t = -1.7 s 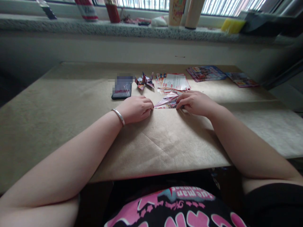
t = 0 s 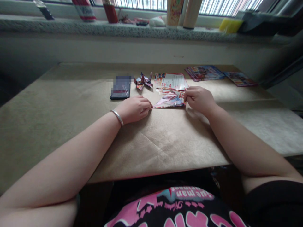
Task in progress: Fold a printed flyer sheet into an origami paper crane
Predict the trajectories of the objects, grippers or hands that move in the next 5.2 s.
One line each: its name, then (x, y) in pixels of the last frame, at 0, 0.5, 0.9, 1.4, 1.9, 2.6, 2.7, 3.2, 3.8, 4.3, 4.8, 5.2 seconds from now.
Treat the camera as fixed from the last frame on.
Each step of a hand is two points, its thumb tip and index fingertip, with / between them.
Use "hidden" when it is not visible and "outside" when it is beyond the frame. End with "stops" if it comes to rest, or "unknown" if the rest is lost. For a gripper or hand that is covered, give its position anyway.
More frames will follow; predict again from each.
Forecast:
folded printed flyer sheet: (169, 100) (165, 98) (164, 98) (164, 100) (167, 103) (161, 105) (161, 105) (160, 106) (161, 108) (160, 108) (161, 105) (160, 103)
left hand: (149, 109)/(151, 111) (151, 109)/(152, 110) (152, 109)/(152, 110) (150, 109)/(150, 111) (151, 111)/(150, 114) (151, 110)/(157, 104) (152, 110)/(157, 104) (154, 111)/(154, 106) (156, 113)/(157, 99) (149, 99)/(150, 95) (153, 107)/(152, 106) (154, 111)/(161, 107)
right hand: (187, 98)/(183, 102) (162, 109)/(154, 109) (163, 109)/(156, 108) (172, 108)/(166, 109) (180, 100)/(176, 100) (173, 103)/(165, 97) (173, 101)/(166, 94) (170, 105)/(167, 106) (167, 108)/(162, 106) (167, 109)/(163, 105) (168, 108)/(166, 101) (168, 108)/(159, 107)

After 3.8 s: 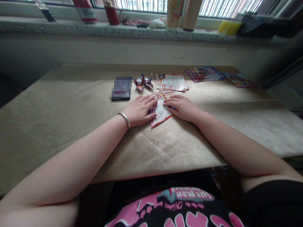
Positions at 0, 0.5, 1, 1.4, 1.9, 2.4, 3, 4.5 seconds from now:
folded printed flyer sheet: (161, 109) (161, 109) (161, 106) (160, 104) (161, 104) (161, 103) (162, 97) (160, 98)
left hand: (156, 114)/(157, 100) (149, 100)/(151, 96) (153, 108)/(153, 107) (155, 112)/(161, 108) (150, 108)/(151, 103) (146, 105)/(146, 103) (144, 102)/(141, 104) (149, 103)/(147, 99)
right hand: (168, 109)/(162, 107) (167, 109)/(164, 106) (168, 108)/(166, 102) (168, 109)/(159, 108) (170, 115)/(168, 110) (178, 108)/(172, 107) (178, 103)/(180, 106) (171, 103)/(173, 104)

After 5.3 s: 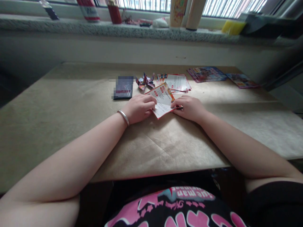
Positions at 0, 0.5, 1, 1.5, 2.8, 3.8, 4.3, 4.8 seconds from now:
folded printed flyer sheet: (162, 100) (160, 98) (159, 98) stops
left hand: (150, 110)/(152, 110) (157, 117)/(160, 113) (156, 110)/(152, 114) (155, 105)/(156, 103) (149, 102)/(150, 103) (154, 106)/(157, 105) stops
right hand: (173, 110)/(172, 109) (170, 112)/(170, 113) (172, 111)/(172, 112) (171, 109)/(172, 109) (167, 109)/(161, 109) (169, 106)/(164, 106) stops

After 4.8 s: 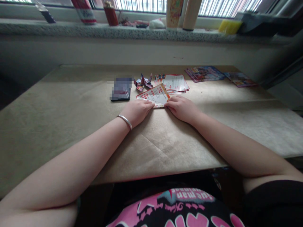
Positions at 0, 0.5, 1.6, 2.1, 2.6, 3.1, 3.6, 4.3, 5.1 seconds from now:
left hand: (152, 108)/(155, 107) (151, 108)/(155, 106) (160, 115)/(158, 106) (161, 117)/(161, 105) (161, 117)/(161, 105) (161, 117)/(161, 105) (161, 117)/(161, 105) (161, 117)/(162, 105) (159, 118)/(160, 107)
right hand: (168, 106)/(164, 107) (168, 107)/(165, 108) (173, 107)/(169, 108) (173, 107)/(167, 108) (176, 107)/(171, 109) (178, 108)/(174, 109) (182, 108)/(178, 110) (170, 108)/(166, 108) (170, 108)/(168, 110)

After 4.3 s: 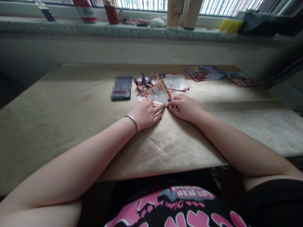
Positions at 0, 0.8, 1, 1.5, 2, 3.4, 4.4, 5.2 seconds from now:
folded printed flyer sheet: (158, 95) (158, 96) (158, 96) (158, 97) (157, 97) (158, 99) stops
left hand: (162, 116)/(163, 104) (160, 117)/(161, 106) (158, 117)/(159, 107) (153, 114)/(156, 108) (143, 109)/(140, 112) (159, 108)/(156, 109) (156, 106)/(153, 108) (151, 100)/(148, 103)
right hand: (171, 107)/(167, 108) (171, 108)/(169, 109) (171, 108)/(168, 109) (172, 108)/(169, 109) (173, 108)/(170, 109) (165, 109)/(165, 110) (170, 110)/(170, 110) (179, 107)/(178, 107)

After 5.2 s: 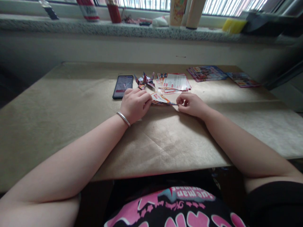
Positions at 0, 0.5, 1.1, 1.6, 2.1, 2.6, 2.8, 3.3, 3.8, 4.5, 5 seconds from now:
folded printed flyer sheet: (160, 99) (158, 97) (162, 99) (162, 100) (164, 99) (166, 96) (166, 95) (169, 100) (168, 104) (162, 104) (165, 104)
left hand: (152, 100)/(149, 102) (149, 99)/(147, 101) (159, 105)/(157, 106) (162, 106)/(156, 108) (159, 107)/(153, 108) (157, 108)/(158, 105) (158, 113)/(163, 110) (156, 110)/(161, 107) (156, 113)/(161, 110) (154, 110)/(156, 101) (157, 116)/(160, 107)
right hand: (180, 106)/(179, 106) (181, 104)/(181, 104) (166, 107)/(167, 108) (166, 107)/(167, 109) (173, 106)/(174, 108) (172, 109)/(172, 110) (173, 106)/(170, 106) (180, 97)/(174, 94) (181, 99)/(174, 93) (175, 106)/(171, 107) (176, 107)/(173, 108)

